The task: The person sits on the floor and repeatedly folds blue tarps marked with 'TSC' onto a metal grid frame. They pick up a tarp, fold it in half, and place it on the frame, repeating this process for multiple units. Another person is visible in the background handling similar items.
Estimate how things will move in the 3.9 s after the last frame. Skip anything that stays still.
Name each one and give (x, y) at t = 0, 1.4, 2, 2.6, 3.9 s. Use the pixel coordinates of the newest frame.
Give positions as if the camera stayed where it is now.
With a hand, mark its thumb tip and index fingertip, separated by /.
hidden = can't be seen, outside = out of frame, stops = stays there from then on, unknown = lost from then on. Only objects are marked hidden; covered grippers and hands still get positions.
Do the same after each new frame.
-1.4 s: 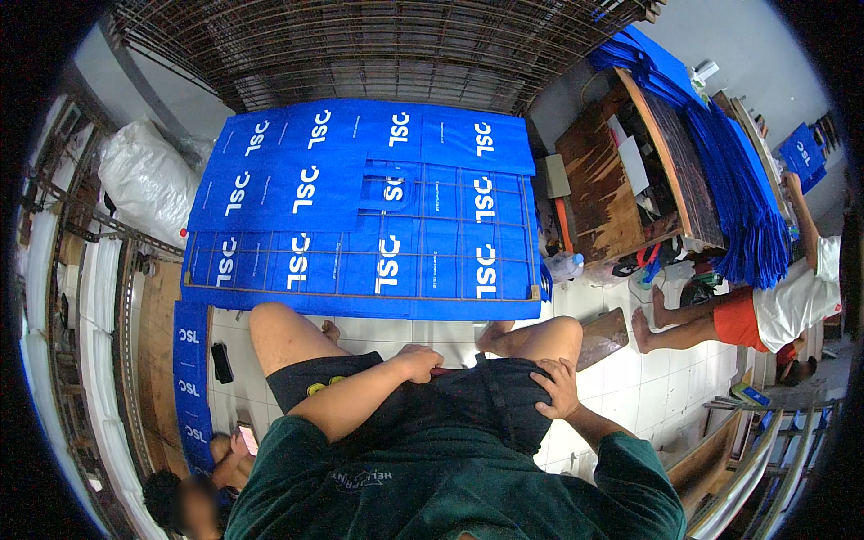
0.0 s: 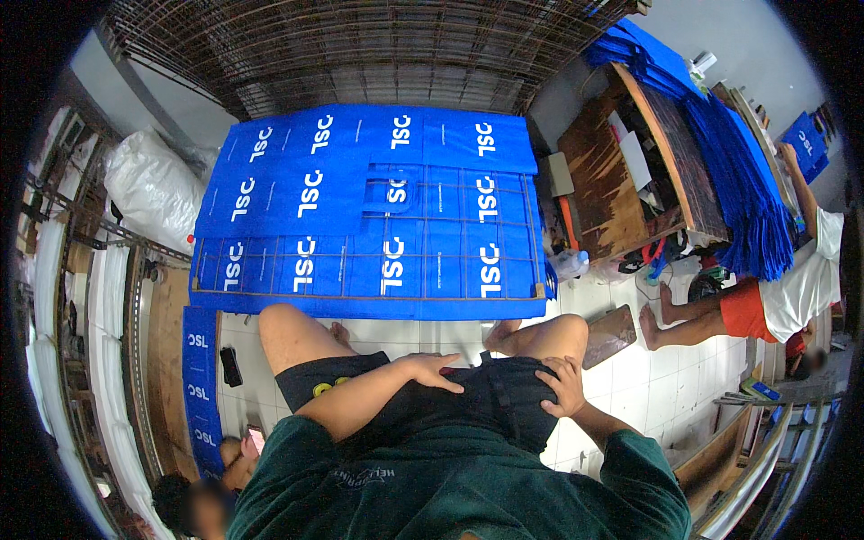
blue tote bag with white logo: hidden hidden (790, 161) (772, 169) hidden
left hand: (461, 393)/(456, 356) (432, 380)/(422, 355) (424, 363)/(411, 342) (400, 360)/(388, 340) (545, 272)/(584, 305)
right hand: (541, 404)/(540, 373) (543, 408)/(544, 378) (754, 240)/(738, 227) (777, 215)/(780, 214) unknown

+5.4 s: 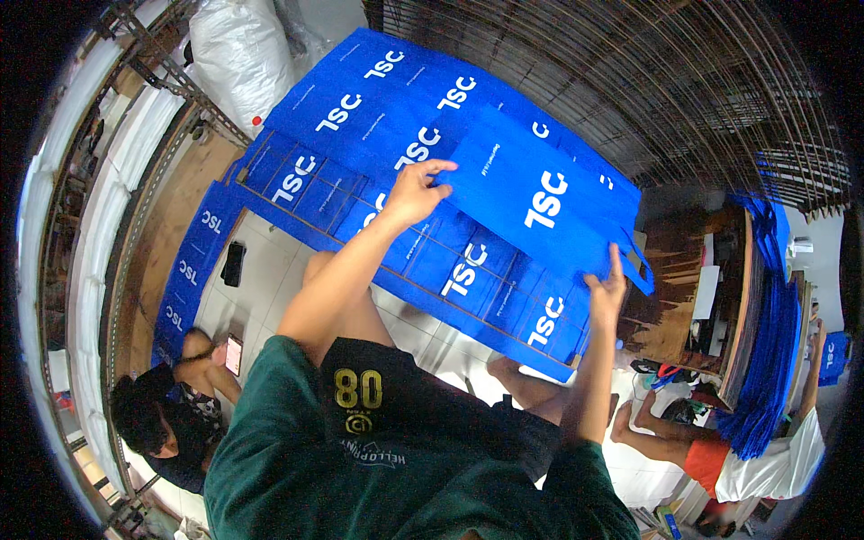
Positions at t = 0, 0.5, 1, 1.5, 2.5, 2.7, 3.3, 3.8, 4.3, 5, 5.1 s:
blue tote bag with white logo: (543, 200) (504, 200) stops
left hand: (448, 193)/(456, 167) (427, 198)/(427, 187) (427, 197)/(427, 185) (428, 196)/(425, 183) (433, 202)/(423, 185) (434, 215)/(429, 193) (401, 244)/(398, 214) (467, 406)/(486, 368) (455, 393)/(433, 376) (471, 394)/(451, 379) (472, 394)/(452, 379)
right hand: (587, 279)/(611, 246) (536, 262)/(562, 240) (575, 255)/(594, 248) (576, 263)/(592, 255) (600, 358)/(609, 354) (603, 378)/(609, 376) (600, 373)/(603, 372) (572, 403)/(589, 395) (575, 399)/(588, 394) (570, 395)/(586, 389) (569, 394)/(586, 389)

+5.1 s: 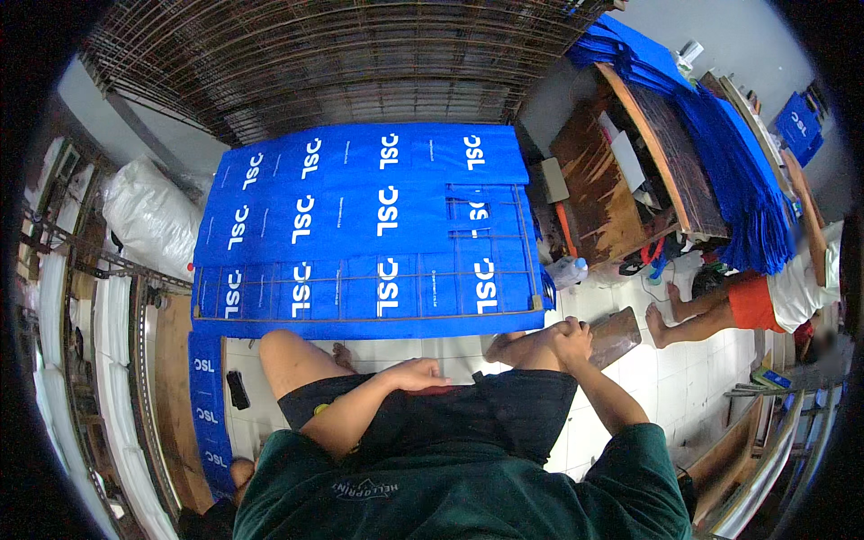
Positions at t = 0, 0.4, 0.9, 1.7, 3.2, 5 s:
blue tote bag with white logo: hidden hidden hidden (793, 165) (497, 264) (481, 212)
left hand: (451, 384)/(432, 382) (447, 391)/(430, 384) (439, 384)/(421, 376) (419, 372)/(401, 371) (403, 289)/(404, 278) (423, 253)/(405, 234)
right hand: (555, 334)/(571, 320) (556, 334)/(570, 321) (558, 334)/(572, 323) (793, 214)/(775, 206) (585, 250)/(578, 234) (537, 240)/(549, 237)

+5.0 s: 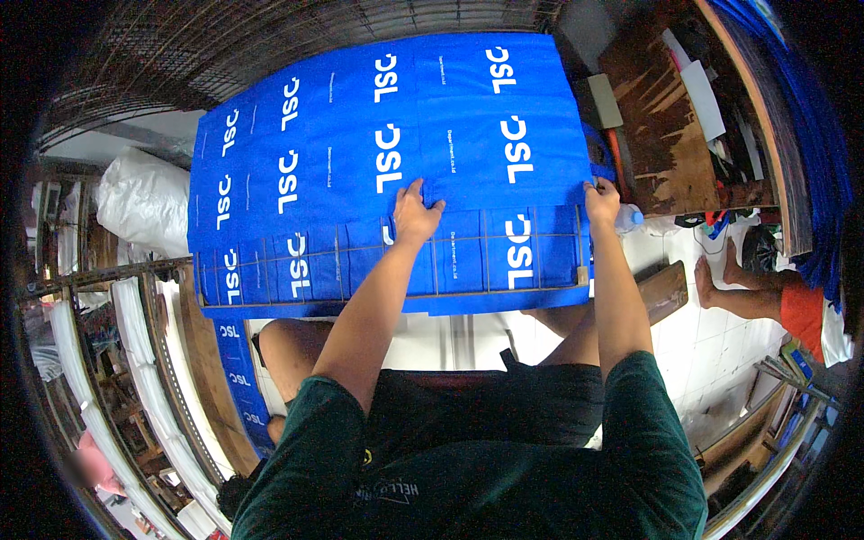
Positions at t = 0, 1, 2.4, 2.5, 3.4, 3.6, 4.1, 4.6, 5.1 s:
left hand: (440, 205)/(416, 181) (341, 404)/(335, 370) (496, 380)/(487, 353) (496, 381)/(487, 354) (497, 381)/(489, 354) (495, 383)/(488, 355) (491, 380)/(482, 353) (486, 382)/(476, 357) (481, 374)/(469, 351)
right hand: (585, 184)/(600, 179) (609, 264)/(617, 253) (621, 281)/(628, 277) (620, 281)/(628, 277) (619, 279)/(628, 276) (619, 278)/(628, 274) (615, 281)/(624, 276) stops

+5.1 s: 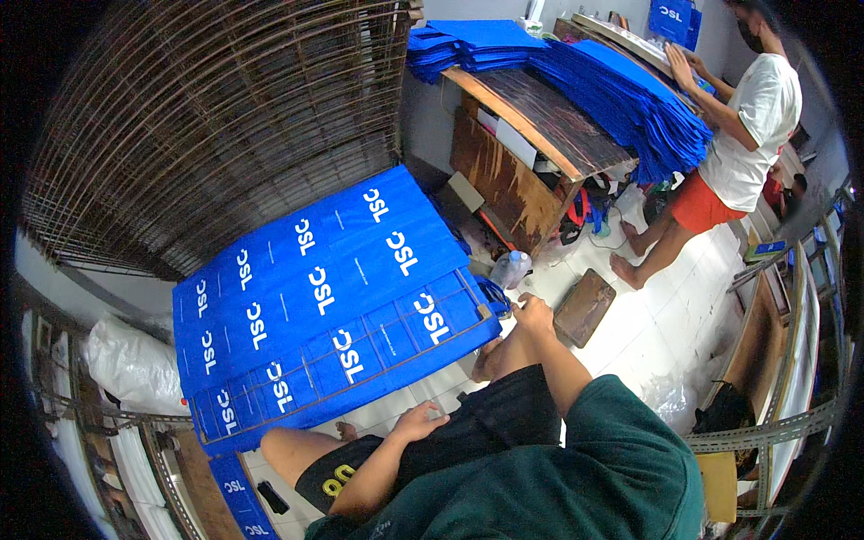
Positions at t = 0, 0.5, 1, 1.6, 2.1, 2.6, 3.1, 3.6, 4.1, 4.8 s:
blue tote bag with white logo: hidden hidden (652, 52) (626, 63) (628, 68) (604, 55) (348, 315) (297, 375) (156, 364) (223, 413)
left hand: (449, 420)/(435, 411) (439, 431)/(424, 417) (445, 426)/(430, 410) (448, 419)/(433, 405) (449, 425)/(435, 411) (478, 284)/(470, 262) (347, 289)/(368, 293) (286, 342)/(283, 325) (163, 406)/(147, 393) (248, 438)/(236, 450)
right hand: (515, 306)/(522, 301) (537, 269)/(537, 264) (678, 90)/(664, 98) (661, 77)/(675, 78) (654, 94)/(658, 86) (675, 79)/(672, 63) (446, 340)/(417, 332) (393, 442)/(375, 431) (276, 342)/(271, 336) (293, 378)/(294, 357)

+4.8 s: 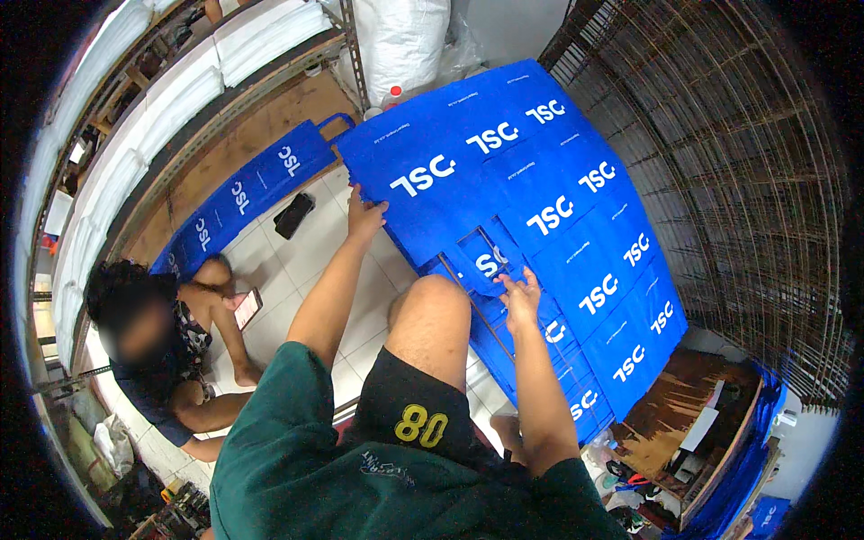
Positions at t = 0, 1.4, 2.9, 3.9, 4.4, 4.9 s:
blue tote bag with white logo: hidden hidden (735, 516) (580, 493) (601, 472) (596, 408)
left hand: (388, 204)/(360, 183) (368, 259)/(336, 237) (540, 421)/(549, 405) (576, 412)/(572, 373) (565, 387)/(542, 344) (590, 312)/(585, 289)
right hand: (502, 277)/(520, 266) (598, 388)/(599, 388) (722, 539)/(730, 534) (626, 535)/(636, 523) (665, 500)/(672, 487) (673, 459)/(683, 441)

